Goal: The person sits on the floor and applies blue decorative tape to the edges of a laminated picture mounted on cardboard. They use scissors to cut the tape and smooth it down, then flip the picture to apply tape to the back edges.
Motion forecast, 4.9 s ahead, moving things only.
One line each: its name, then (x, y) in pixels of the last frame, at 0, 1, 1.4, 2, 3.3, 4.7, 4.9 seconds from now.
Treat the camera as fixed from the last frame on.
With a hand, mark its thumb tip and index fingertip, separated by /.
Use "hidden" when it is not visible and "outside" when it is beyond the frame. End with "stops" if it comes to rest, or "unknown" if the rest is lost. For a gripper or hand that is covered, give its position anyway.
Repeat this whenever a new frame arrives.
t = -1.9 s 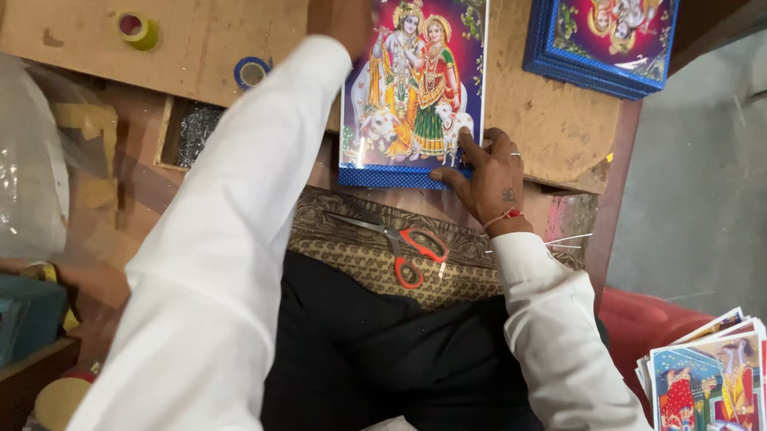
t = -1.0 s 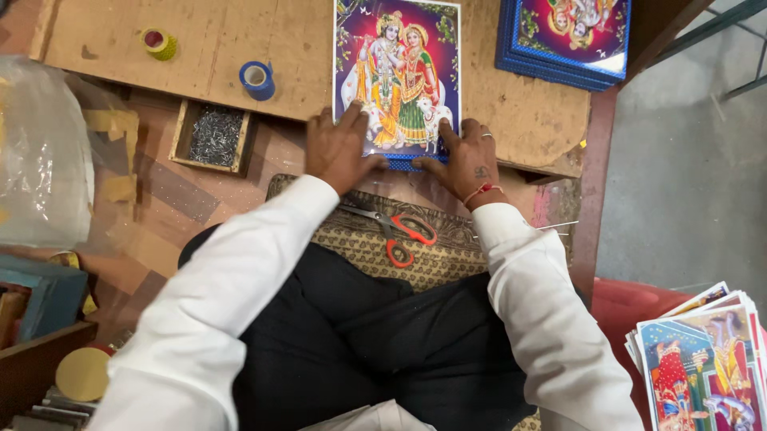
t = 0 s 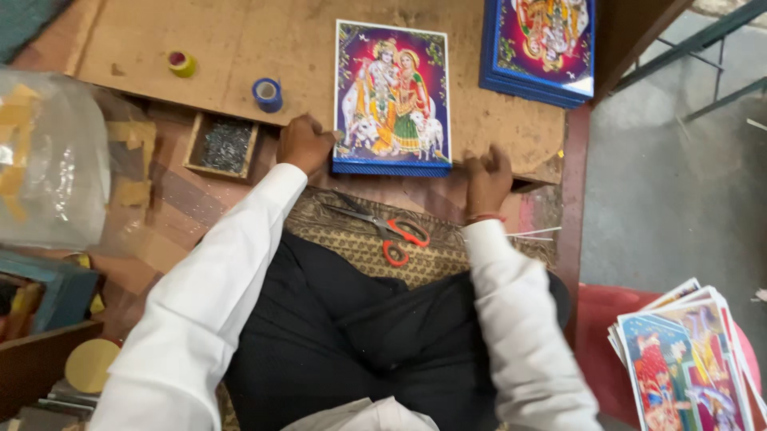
laminated deity picture on cardboard: (392, 96) (420, 180) (400, 223) (408, 241) (397, 244) (394, 232) (390, 227)
left hand: (344, 134)/(326, 127) (394, 160)/(386, 92) (396, 182)/(390, 173) (389, 187)/(378, 155) (378, 186)/(408, 171) (382, 166)/(376, 158) (377, 152)/(374, 149)
right hand: (465, 164)/(483, 144) (483, 222)/(483, 200) (446, 230)/(471, 183) (436, 214)/(446, 179) (436, 219)/(435, 193) (478, 239)/(480, 225) (491, 243)/(488, 233)

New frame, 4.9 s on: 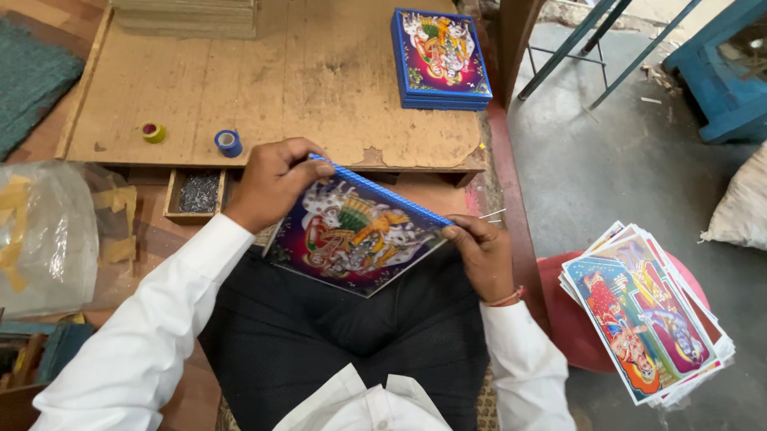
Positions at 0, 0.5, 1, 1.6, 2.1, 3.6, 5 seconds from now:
laminated deity picture on cardboard: (354, 230) (345, 226) (351, 190) (348, 147) (350, 146) (344, 133) (346, 147)
blue tape roll: (228, 144) (228, 144) (228, 144) (228, 144) (228, 144) (344, 205) (283, 207)
left hand: (327, 166)/(326, 166) (303, 151)/(305, 156) (285, 102)/(288, 105) (313, 190)/(320, 198) (321, 194)/(323, 203) (353, 229)/(349, 217) (307, 223)/(299, 222)
right hand: (446, 229)/(443, 222) (453, 217)/(431, 207) (427, 230)/(417, 216) (400, 180)/(391, 177) (396, 187)/(396, 198) (364, 216)/(361, 205) (422, 199)/(425, 207)

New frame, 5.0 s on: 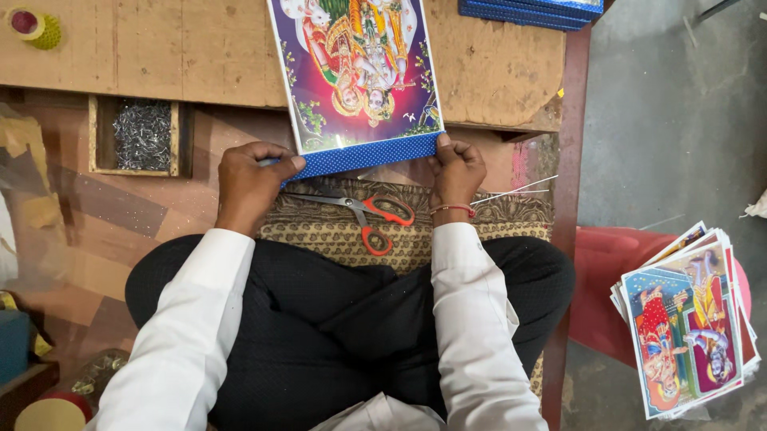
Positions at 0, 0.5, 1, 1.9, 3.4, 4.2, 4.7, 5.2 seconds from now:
laminated deity picture on cardboard: (355, 54) (357, 56) (357, 60) (358, 59) (368, 58) (375, 44) stops
left hand: (299, 163)/(289, 159) (300, 157)/(291, 155) (303, 165)/(291, 164) (305, 162)/(296, 161) (314, 156)/(306, 157) (331, 148)/(331, 147) (332, 146)/(332, 144) (330, 140)/(331, 109)
right hand: (445, 135)/(447, 145) (447, 135)/(449, 146) (449, 139)/(451, 150) (449, 135)/(450, 146) (453, 131)/(459, 129) (342, 140)/(364, 127) (464, 109)/(466, 112) (408, 204)/(409, 183)

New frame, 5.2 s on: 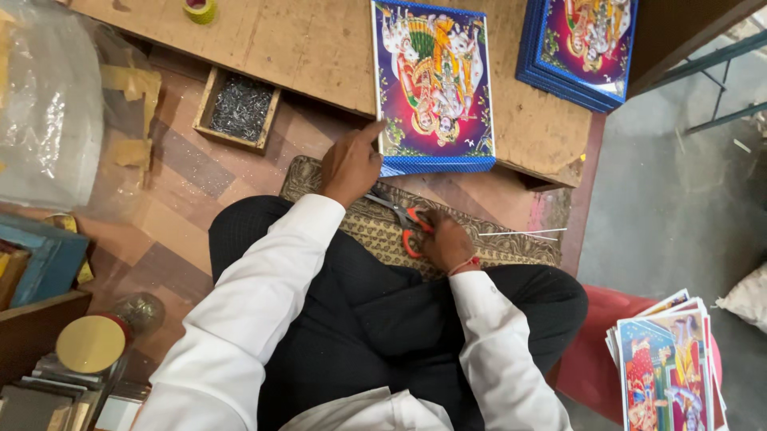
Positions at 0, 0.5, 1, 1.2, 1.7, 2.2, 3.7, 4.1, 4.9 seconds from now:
laminated deity picture on cardboard: (434, 83) (430, 85) (426, 87) (426, 86) (429, 88) (430, 91) (426, 90) (446, 94) (561, 91)
orange-handled scissors: (401, 214) (402, 213) (394, 254) (386, 250) (388, 228) (387, 224) (388, 235) (396, 239) (396, 239)
left hand: (374, 156)/(381, 131) (369, 153)/(380, 135) (359, 155)/(373, 137) (360, 153)/(375, 133) (364, 158)/(375, 136) (365, 161)/(376, 136) (370, 119)/(372, 132) (410, 135)/(408, 135) (425, 181)/(449, 165)
right hand: (422, 231)/(427, 213) (411, 241)/(413, 204) (394, 274)/(375, 269) (374, 275)/(363, 263) (377, 249)/(368, 243) (375, 250)/(371, 232) (401, 226)/(396, 215) (464, 192)/(446, 173) (531, 256)/(561, 211)

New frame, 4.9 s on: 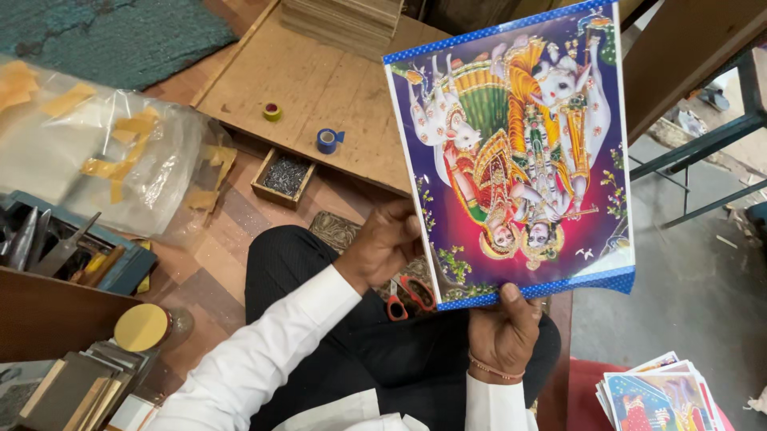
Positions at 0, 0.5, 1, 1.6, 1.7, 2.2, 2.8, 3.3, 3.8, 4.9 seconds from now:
laminated deity picture on cardboard: (509, 158) (456, 173) (438, 224) (437, 221) (437, 220) (439, 219) (436, 216) (436, 218) (451, 215) (448, 213)
left hand: (414, 220)/(434, 211) (388, 180)/(347, 119) (409, 207)/(405, 196) (400, 191)/(396, 183) (398, 192)/(394, 182) (401, 182)/(397, 188) (415, 180)/(407, 184) (422, 179)/(410, 184) stops
right hand: (506, 289)/(530, 254) (525, 228)/(534, 213) (471, 229)/(464, 210) (498, 228)/(499, 226) (499, 225)/(501, 224) (505, 219)/(503, 222) (454, 198)/(460, 192) (458, 191)/(464, 191) (431, 207)/(427, 190) (462, 221)/(465, 200)

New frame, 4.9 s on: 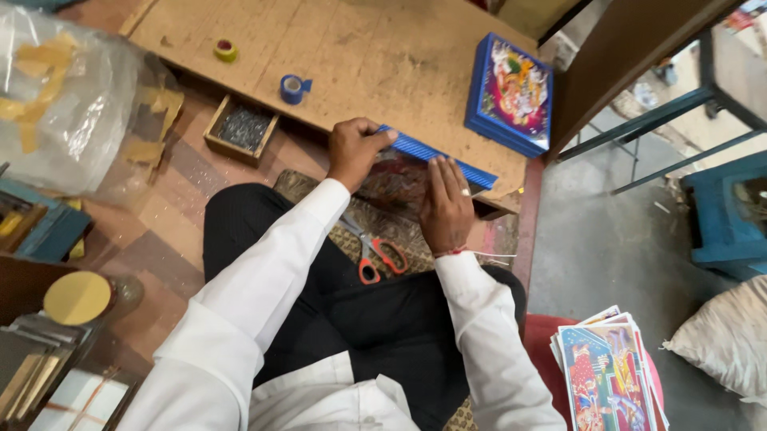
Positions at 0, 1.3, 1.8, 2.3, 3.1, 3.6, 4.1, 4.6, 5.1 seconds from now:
left hand: (393, 133)/(383, 138) (234, 144)/(230, 140) (222, 124)/(225, 125) (228, 99)/(230, 95) (409, 198)/(411, 201) (414, 188)/(422, 168) (418, 186)/(428, 163) stops
right hand: (434, 184)/(438, 162) (412, 203)/(428, 176) (403, 199)/(421, 183) (408, 185)/(422, 171) (425, 209)/(428, 196) (441, 187)/(444, 182) (455, 173)/(457, 169) (453, 174)/(455, 170) (456, 163)/(455, 159)

